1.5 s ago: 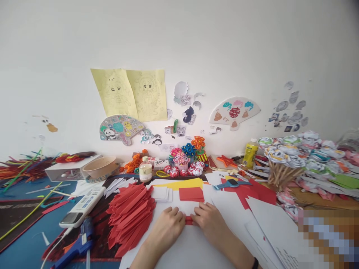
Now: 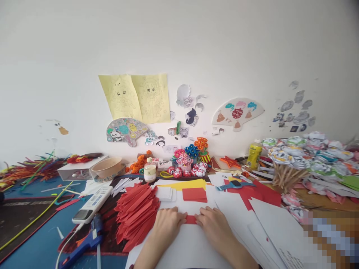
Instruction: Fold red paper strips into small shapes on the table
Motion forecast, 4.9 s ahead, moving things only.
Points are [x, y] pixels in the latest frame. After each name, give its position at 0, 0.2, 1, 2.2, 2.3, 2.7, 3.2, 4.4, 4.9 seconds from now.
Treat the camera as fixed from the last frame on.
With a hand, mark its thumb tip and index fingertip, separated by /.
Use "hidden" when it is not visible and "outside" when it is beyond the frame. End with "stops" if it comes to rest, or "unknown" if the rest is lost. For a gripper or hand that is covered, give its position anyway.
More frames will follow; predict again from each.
left hand: [184, 216]/[181, 223] [182, 218]/[182, 219] [180, 218]/[182, 218] [176, 201]/[181, 187] [176, 201]/[182, 187] [178, 194]/[183, 182] [180, 194]/[185, 179] unknown
right hand: [201, 217]/[200, 225] [204, 218]/[200, 223] [166, 202]/[166, 191] [182, 200]/[180, 182] [182, 199]/[180, 183] [179, 196]/[181, 184] [180, 184]/[183, 192] [196, 221]/[192, 214] [195, 221]/[193, 215]

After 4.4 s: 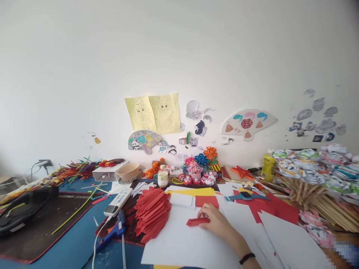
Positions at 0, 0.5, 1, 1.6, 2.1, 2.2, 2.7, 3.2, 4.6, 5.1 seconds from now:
folded red paper strip: [197, 221] [197, 221] [197, 220] [198, 213] [198, 209] [198, 209] [201, 214] [198, 217] stops
right hand: [202, 225]/[199, 218] [201, 225]/[199, 219] [203, 224]/[200, 219] [199, 212]/[200, 209] [201, 203]/[202, 202] [201, 202]/[201, 199] [198, 203]/[207, 213] [196, 207]/[199, 216] [195, 209]/[201, 219] [196, 208]/[202, 217]

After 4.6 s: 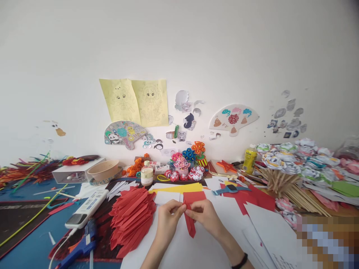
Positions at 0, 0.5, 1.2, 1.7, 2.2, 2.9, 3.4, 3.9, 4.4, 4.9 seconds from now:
folded red paper strip: [190, 221] [189, 220] [194, 211] [195, 202] [195, 201] [196, 201] [195, 206] [192, 204] [193, 207] [191, 204]
left hand: [186, 205]/[185, 212] [186, 204]/[185, 210] [193, 212]/[193, 223] [193, 211]/[193, 209] [189, 206]/[190, 208] [190, 207]/[192, 210] [193, 212]/[192, 217] [191, 211]/[190, 216] [190, 212]/[189, 220] [186, 207]/[185, 216]
right hand: [185, 209]/[191, 219] [187, 209]/[193, 218] [193, 200]/[199, 210] [197, 194]/[200, 205] [198, 194]/[201, 206] [199, 194]/[201, 205] [195, 197]/[199, 207] [192, 199]/[191, 204] [188, 204]/[191, 212] [190, 199]/[190, 207]

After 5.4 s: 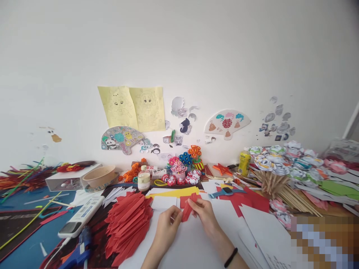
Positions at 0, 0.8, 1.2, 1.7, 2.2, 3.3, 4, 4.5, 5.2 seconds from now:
folded red paper strip: [188, 208] [186, 214] [187, 212] [187, 210] [186, 211] [186, 212] [186, 228] stops
left hand: [183, 212]/[182, 220] [186, 214]/[184, 222] [185, 213]/[185, 220] [186, 212]/[185, 219] [184, 212]/[182, 219] [178, 213]/[179, 215] [177, 224]/[177, 228] [173, 232]/[175, 236] [170, 232]/[176, 233]
right hand: [189, 199]/[193, 211] [185, 204]/[188, 213] [186, 201]/[190, 211] [189, 199]/[192, 211] [187, 201]/[189, 211] [186, 206]/[187, 210] [195, 222]/[193, 231] [199, 229]/[195, 238] [193, 229]/[193, 233]

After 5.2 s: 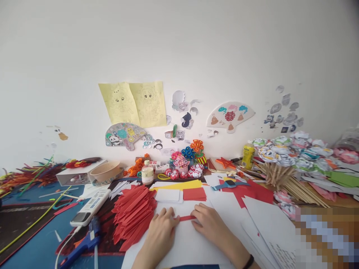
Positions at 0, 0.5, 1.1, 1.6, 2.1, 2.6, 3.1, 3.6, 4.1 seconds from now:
folded red paper strip: [186, 218] [186, 210] [191, 208] [192, 203] [192, 204] [192, 216] [192, 208] [192, 204] [115, 204]
left hand: [173, 221]/[179, 222] [178, 210]/[179, 213] [183, 206]/[184, 210] [185, 205]/[186, 212] [188, 208]/[190, 207] [192, 211]/[195, 219] [189, 209]/[190, 211] [182, 208]/[185, 212] [114, 202]/[117, 202]
right hand: [195, 219]/[195, 222] [196, 208]/[194, 215] [197, 204]/[197, 212] [198, 197]/[194, 201] [195, 199]/[193, 202] [193, 200]/[196, 209] [197, 195]/[199, 204] [201, 192]/[202, 204] [198, 192]/[195, 202]

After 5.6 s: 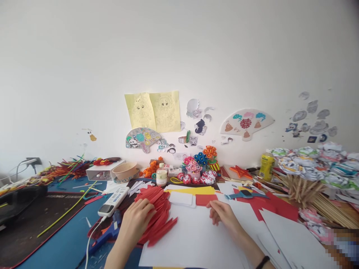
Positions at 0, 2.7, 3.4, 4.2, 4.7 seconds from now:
large red paper sheet: hidden [149, 223] [182, 223] [205, 205] [196, 199]
right hand: [210, 200]/[208, 208] [201, 208]/[199, 206] [212, 214]/[217, 196] [207, 224]/[205, 203] [208, 208]/[205, 192]

